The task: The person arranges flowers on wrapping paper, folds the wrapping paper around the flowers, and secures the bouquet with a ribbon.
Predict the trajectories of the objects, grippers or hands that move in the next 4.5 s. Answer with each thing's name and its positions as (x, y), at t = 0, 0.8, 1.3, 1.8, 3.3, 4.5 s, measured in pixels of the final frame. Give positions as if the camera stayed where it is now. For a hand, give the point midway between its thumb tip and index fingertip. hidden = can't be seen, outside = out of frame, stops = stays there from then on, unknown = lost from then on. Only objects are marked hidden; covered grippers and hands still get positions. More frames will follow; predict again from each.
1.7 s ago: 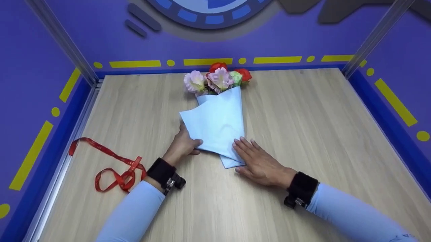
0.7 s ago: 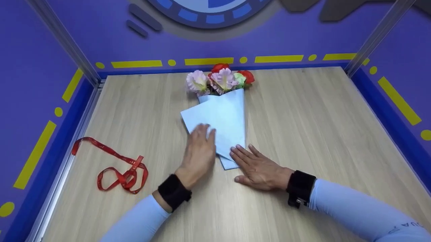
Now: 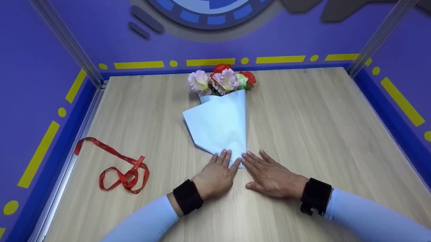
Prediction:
right hand: (248, 173) (246, 169) (244, 163) (245, 163) (248, 145) (246, 128)

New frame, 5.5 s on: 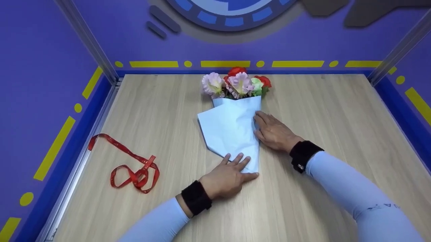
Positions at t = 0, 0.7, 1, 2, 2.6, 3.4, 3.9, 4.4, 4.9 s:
right hand: (257, 126) (255, 120) (255, 118) (257, 115) (258, 141) (257, 142) (261, 127) (254, 138) (258, 122)

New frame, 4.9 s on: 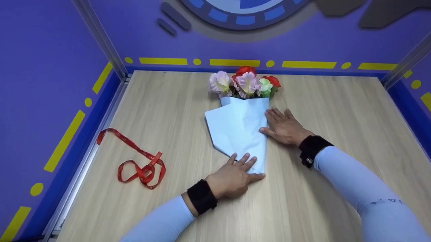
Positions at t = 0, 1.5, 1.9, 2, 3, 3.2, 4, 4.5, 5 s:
flower bouquet wrapped in light blue paper: (243, 121) (243, 121) (243, 121) (243, 121) (243, 121) (243, 121) (248, 121) (250, 121) (280, 120)
left hand: (258, 180) (256, 177) (252, 173) (250, 173) (212, 160) (212, 158) (229, 162) stops
right hand: (266, 123) (267, 125) (261, 160) (259, 164) (253, 176) (251, 173) unknown

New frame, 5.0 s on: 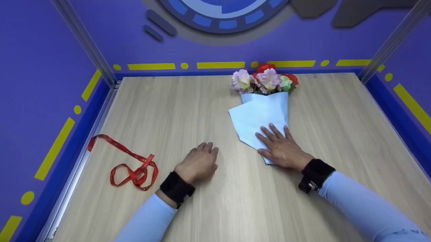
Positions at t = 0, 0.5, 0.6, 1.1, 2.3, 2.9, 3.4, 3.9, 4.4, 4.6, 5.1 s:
flower bouquet wrapped in light blue paper: (265, 116) (297, 114) (304, 114) (315, 114) stops
red ribbon: (131, 165) (131, 165) (131, 165) (131, 165) (131, 165) (131, 165) (126, 161) (153, 158) (181, 157) (183, 157) (218, 157)
left hand: (219, 159) (218, 159) (218, 159) (219, 159) (218, 159) (189, 157) (159, 177) (194, 165) (229, 159) (229, 157) (218, 157)
right hand: (263, 143) (292, 141) (298, 140) (306, 138) (293, 130) (270, 135) (261, 140) (254, 146) (227, 154) (226, 155) (250, 149)

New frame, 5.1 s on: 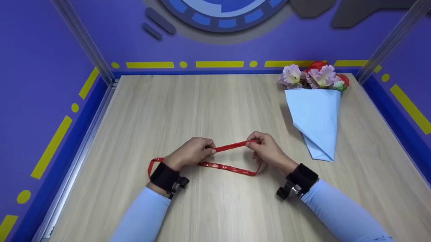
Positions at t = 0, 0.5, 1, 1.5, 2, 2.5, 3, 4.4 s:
red ribbon: (217, 156) (229, 151) (229, 156) (233, 159) (232, 162) (236, 164) stops
left hand: (217, 155) (181, 162) (156, 161) (144, 167) (146, 171) (146, 175) (161, 164) (189, 167)
right hand: (249, 147) (281, 146) (311, 158) (332, 157) (283, 157) (285, 163) (285, 158) (331, 143)

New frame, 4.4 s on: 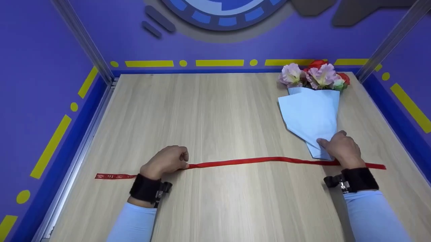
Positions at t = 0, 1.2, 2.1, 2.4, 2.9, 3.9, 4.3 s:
flower bouquet wrapped in light blue paper: (314, 112) (298, 106) (272, 109) (253, 112) (232, 111) (227, 111) hidden
left hand: (189, 166) (190, 165) (195, 160) (206, 146) (208, 122) (203, 123) unknown
right hand: (332, 142) (305, 135) (277, 136) (260, 139) (242, 144) (231, 147) unknown

